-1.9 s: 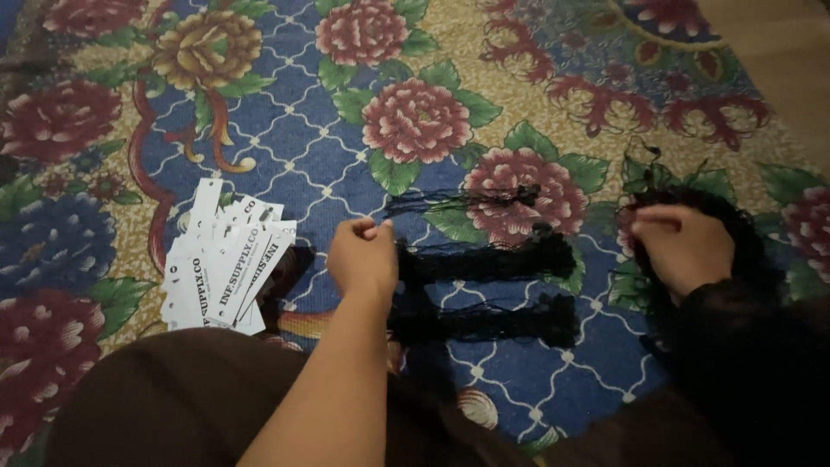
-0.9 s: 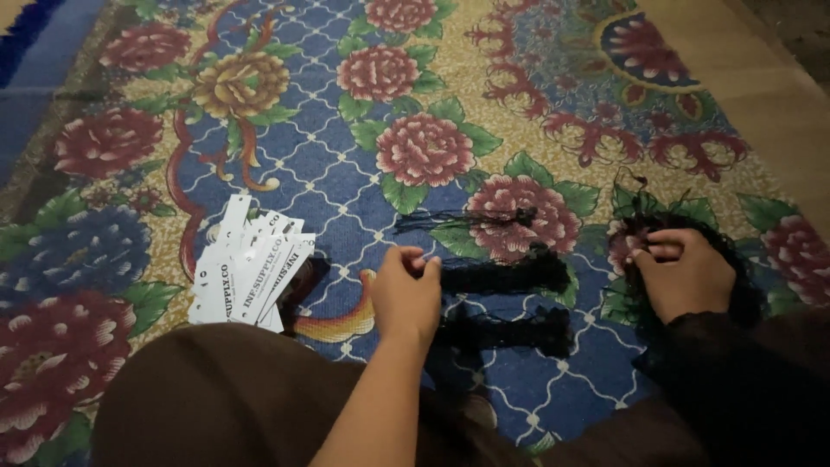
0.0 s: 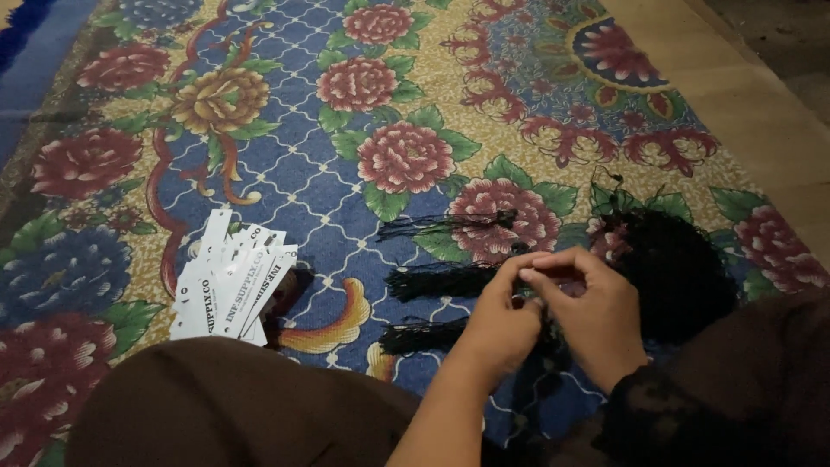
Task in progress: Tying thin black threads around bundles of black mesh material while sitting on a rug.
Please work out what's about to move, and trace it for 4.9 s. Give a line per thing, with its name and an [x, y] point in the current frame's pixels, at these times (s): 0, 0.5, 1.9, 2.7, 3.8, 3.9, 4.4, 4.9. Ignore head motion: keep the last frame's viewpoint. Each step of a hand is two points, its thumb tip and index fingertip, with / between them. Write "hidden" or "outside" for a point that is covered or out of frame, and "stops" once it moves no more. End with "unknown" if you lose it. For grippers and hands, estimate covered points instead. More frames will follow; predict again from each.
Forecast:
single black thread: [527, 275] [560, 279] [508, 278] [513, 267] [449, 219] [449, 221] hidden hidden
left hand: [541, 305]/[554, 263] [557, 302]/[559, 300] [443, 286]/[452, 291] [435, 280]/[442, 284] [382, 232]/[379, 238] [381, 235]/[379, 241] [384, 245]/[373, 251] [402, 265]/[395, 272]
right hand: [524, 278]/[531, 271] [562, 262]/[577, 259] [588, 269]/[579, 270] [589, 260]/[590, 260] [515, 211]/[521, 204] [514, 214]/[520, 207] [523, 214]/[531, 212] [619, 276]/[623, 271]

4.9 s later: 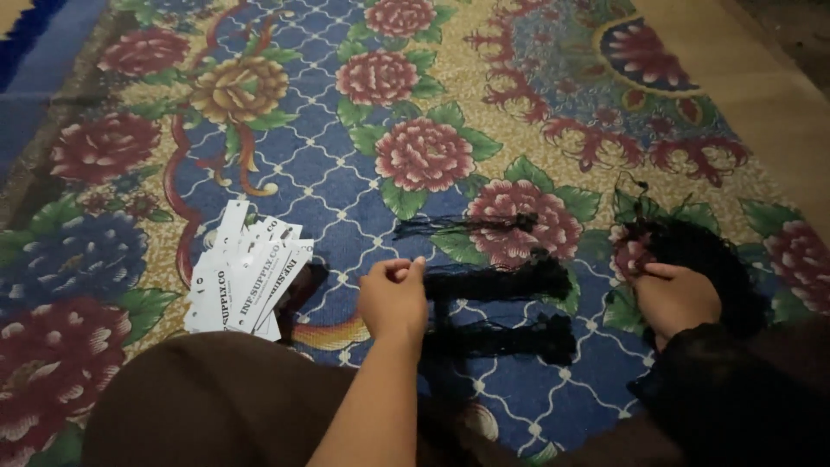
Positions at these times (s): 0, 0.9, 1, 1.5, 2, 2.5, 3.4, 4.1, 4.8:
single black thread: hidden hidden [628, 242] [604, 266] [573, 280] [570, 281] [571, 282] [609, 281] [541, 305]
left hand: [417, 263]/[409, 270] [426, 272]/[420, 276] [429, 273]/[422, 277] [512, 293]/[511, 302] [570, 281]/[586, 284] [563, 274]/[566, 289] [555, 274]/[558, 301] [564, 310]/[570, 324] [534, 307]/[528, 302]
right hand: [641, 282]/[644, 276] [635, 245]/[640, 248] [633, 251]/[640, 251] [611, 271]/[617, 271] [590, 290]/[578, 283] [581, 291]/[581, 284] [600, 278]/[573, 287] [655, 263]/[653, 243] [557, 314]/[540, 304]

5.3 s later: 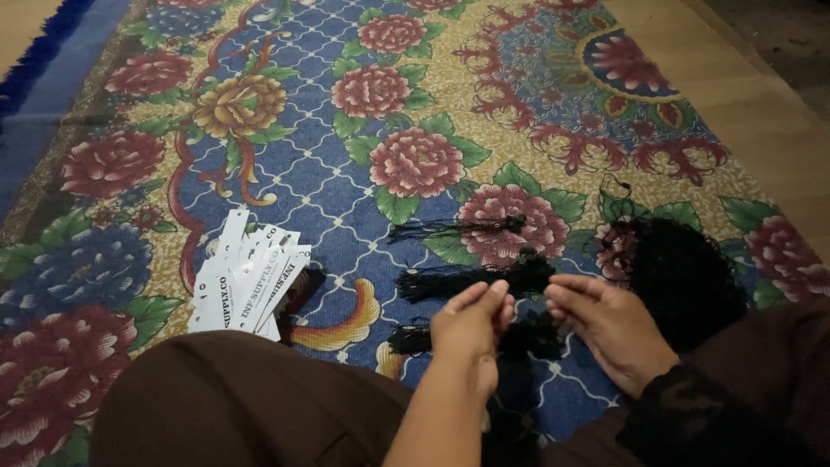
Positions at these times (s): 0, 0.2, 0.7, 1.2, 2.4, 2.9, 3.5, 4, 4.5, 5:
single black thread: [529, 285] [517, 272] [474, 240] [459, 230] hidden hidden hidden hidden hidden hidden
left hand: [496, 287]/[485, 286] [460, 271]/[449, 271] [399, 246]/[390, 249] [389, 245]/[387, 244] [392, 260]/[380, 261] [441, 270]/[434, 267] [470, 290]/[463, 289] [476, 299]/[467, 297] [483, 311]/[478, 307] [486, 312]/[481, 307]
right hand: [563, 295]/[551, 283] [582, 283]/[573, 273] [544, 236]/[550, 224] [527, 226]/[530, 218] [614, 254]/[619, 252] [620, 254]/[621, 257] [639, 263]/[637, 268] [604, 265]/[615, 265] [610, 256]/[629, 268] [613, 276]/[620, 256]

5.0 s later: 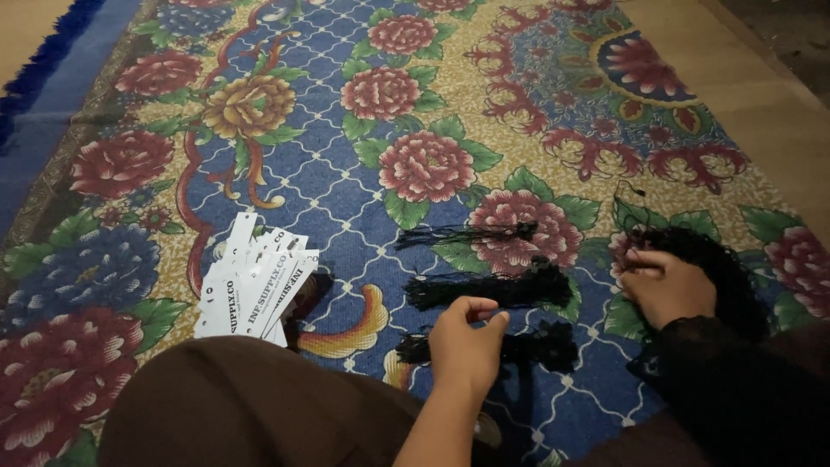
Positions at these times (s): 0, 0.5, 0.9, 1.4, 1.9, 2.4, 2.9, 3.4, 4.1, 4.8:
single black thread: hidden [633, 261] [618, 260] [622, 265] [621, 271] [607, 292] [597, 290] [596, 287] [594, 281] [573, 267]
left hand: [500, 320]/[494, 314] [499, 325]/[495, 315] [520, 317]/[512, 306] [555, 324]/[547, 314] [548, 332]/[540, 323] [594, 300]/[588, 292] [592, 300]/[589, 297] [599, 294]/[592, 296] [586, 288]/[576, 282] [492, 273]/[492, 259]
right hand: [628, 284]/[636, 262] [630, 274]/[635, 271] [621, 272]/[620, 268] [628, 277]/[624, 271] [629, 280]/[630, 270] [616, 288]/[615, 280] [615, 293]/[604, 285] [604, 290]/[599, 277] [608, 287]/[605, 272] [657, 284]/[650, 272]

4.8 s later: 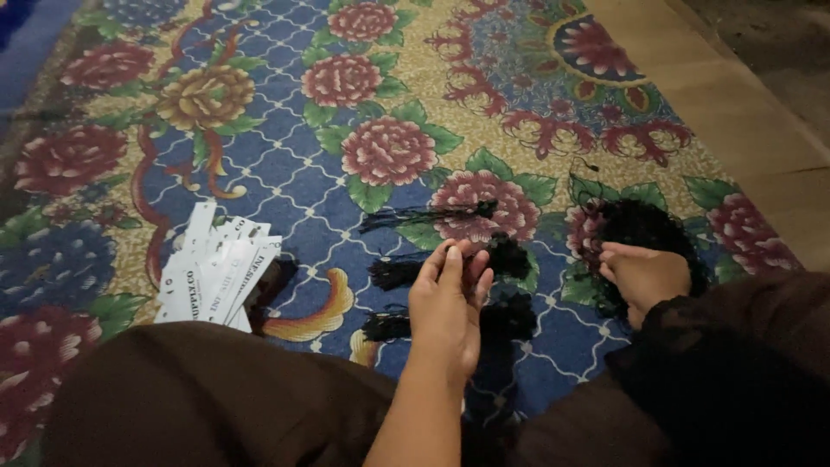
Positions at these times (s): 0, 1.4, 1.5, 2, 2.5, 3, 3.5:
single black thread: [532, 246] [447, 218] [448, 217] [440, 216] hidden hidden hidden
left hand: [451, 253]/[453, 241] [385, 240]/[384, 239] [386, 238]/[385, 235] [377, 235]/[371, 231] [391, 235]/[396, 222] [422, 252]/[396, 223] [421, 252]/[398, 215]
right hand: [612, 261]/[606, 251] [514, 211]/[515, 210] [510, 209]/[511, 209] [500, 209]/[505, 209] [474, 224]/[485, 218] [470, 223]/[476, 219] [480, 222]/[487, 217]

